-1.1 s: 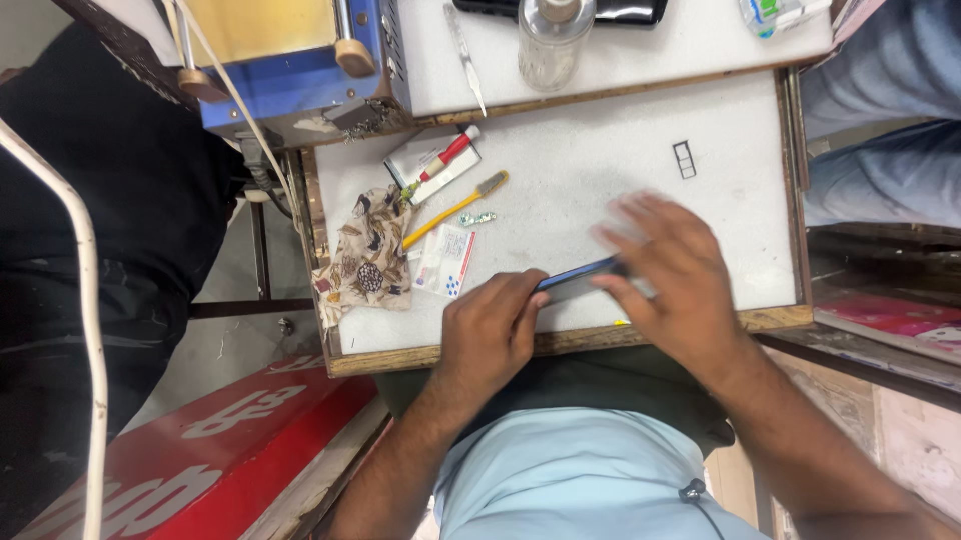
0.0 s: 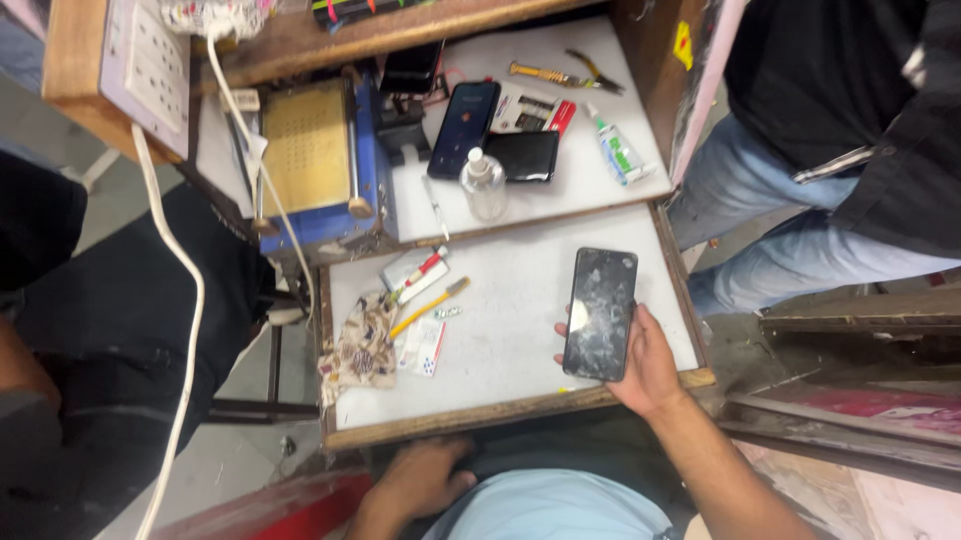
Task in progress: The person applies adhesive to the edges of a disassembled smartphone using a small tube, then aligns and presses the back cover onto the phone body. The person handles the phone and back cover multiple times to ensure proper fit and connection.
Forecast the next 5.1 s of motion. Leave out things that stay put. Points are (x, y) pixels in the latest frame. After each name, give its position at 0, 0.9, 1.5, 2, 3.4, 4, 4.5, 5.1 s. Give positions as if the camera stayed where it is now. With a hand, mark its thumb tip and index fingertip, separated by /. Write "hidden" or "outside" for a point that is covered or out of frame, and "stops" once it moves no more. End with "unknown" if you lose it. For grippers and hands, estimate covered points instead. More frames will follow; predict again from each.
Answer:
black smartphone: (599, 314) (617, 308) (627, 310) (533, 400) (569, 298) (582, 288) (577, 300) (540, 309)
white charging cable: (293, 240) (293, 240) (276, 358) (366, 329) (414, 269) (407, 292) (398, 307) (371, 270)
left hand: (470, 480)/(468, 445) (382, 334)/(375, 325) (346, 443)/(340, 446) (439, 471)/(437, 462) (541, 365)/(545, 343) (527, 369)/(529, 362) (529, 374)/(536, 374) (459, 360)/(447, 348)
right hand: (641, 301)/(593, 292) (664, 298)/(604, 283) (674, 302)/(611, 286) (580, 358)/(499, 393) (617, 286)/(552, 271) (613, 301)/(561, 270) (606, 310)/(563, 283) (598, 330)/(585, 317)

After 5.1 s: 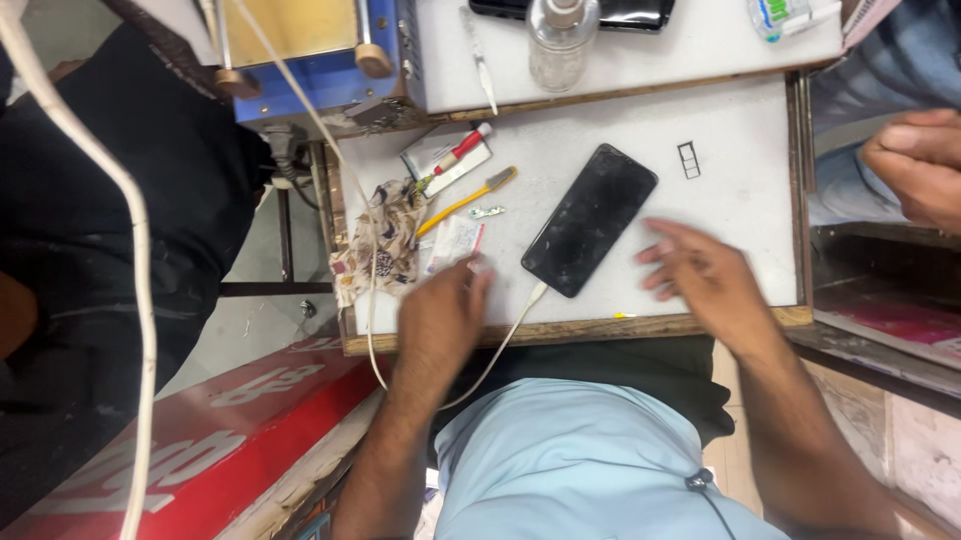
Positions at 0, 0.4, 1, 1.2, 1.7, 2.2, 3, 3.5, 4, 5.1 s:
black smartphone: (589, 219) (589, 219) (589, 219) (589, 219) (589, 219) (589, 219) (588, 216) (592, 229) (591, 253) (602, 238)
SIM card tray: (688, 160) (688, 160) (688, 160) (688, 160) (688, 160) (678, 150) (589, 202) (535, 234) (615, 193) hidden
patterned cloth rag: (380, 243) (380, 243) (399, 187) (334, 255) (359, 229) stops
yellow brush: (467, 199) (467, 199) (449, 189) (433, 158) (423, 169) stops
red screwdriver: (458, 152) (458, 152) (458, 163) (434, 134) (425, 144) stops
small plastic zip bag: (456, 245) (493, 243) (503, 185) stops
left hand: (490, 276)/(476, 259) (491, 245)/(471, 186) (426, 215)/(416, 198) (419, 191)/(402, 174) (545, 308)/(537, 291) (502, 301)/(482, 296) (532, 254)/(539, 243) (523, 232)/(521, 216) (602, 197)/(594, 175) (600, 216)/(596, 181)
right hand: (663, 248)/(645, 229) (710, 237)/(692, 227) (722, 234)/(700, 225) (714, 232)/(692, 225) (706, 171)/(721, 149) (678, 157)/(690, 151) (629, 194)/(637, 155) (633, 201)/(637, 134) (643, 213)/(631, 184) (645, 199)/(634, 160)

